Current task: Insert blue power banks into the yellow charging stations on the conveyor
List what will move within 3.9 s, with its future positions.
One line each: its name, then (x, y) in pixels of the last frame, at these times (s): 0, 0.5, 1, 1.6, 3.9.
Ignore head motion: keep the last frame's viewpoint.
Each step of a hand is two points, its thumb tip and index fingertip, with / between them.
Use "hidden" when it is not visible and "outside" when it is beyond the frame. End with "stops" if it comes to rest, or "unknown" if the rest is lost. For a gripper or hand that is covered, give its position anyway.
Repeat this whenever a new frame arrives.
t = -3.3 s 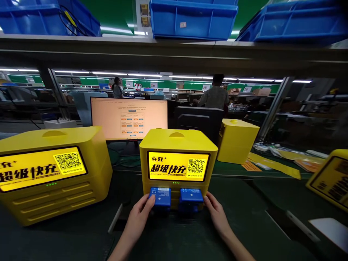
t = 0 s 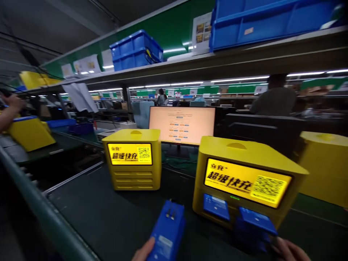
blue power bank: (216, 207) (216, 207) (216, 207) (216, 207) (117, 176)
blue power bank: (258, 220) (258, 220) (258, 220) (258, 220) (150, 204)
stack of blue power banks: hidden (116, 203) (121, 188) stops
stack of blue power banks: hidden hidden (150, 222) (140, 201) (137, 185)

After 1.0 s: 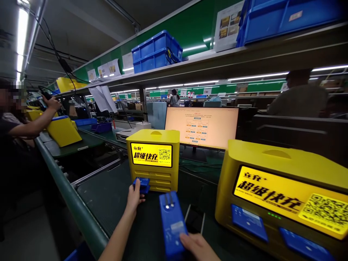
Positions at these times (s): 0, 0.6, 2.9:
blue power bank: (249, 222) (249, 222) (139, 174)
blue power bank: (306, 246) (306, 246) (175, 207)
stack of blue power banks: (173, 225) (161, 202) (158, 184)
left hand: (137, 180)/(138, 185) (168, 224)/(171, 205) (135, 182)/(134, 176)
right hand: (176, 229)/(171, 246) (169, 202)/(157, 212) (181, 222)/(177, 221)

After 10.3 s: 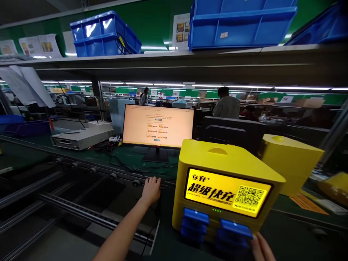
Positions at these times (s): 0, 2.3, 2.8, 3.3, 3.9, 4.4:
yellow charging station: hidden (17, 193) (41, 204) (62, 213) (74, 213) hidden
dark green conveyor pallet: hidden (77, 242) (90, 246) stops
left hand: (160, 189)/(162, 180) outside unknown

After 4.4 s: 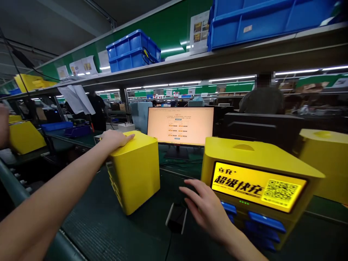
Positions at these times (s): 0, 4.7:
right hand: (190, 197)/(180, 188) (290, 236)/(284, 221)

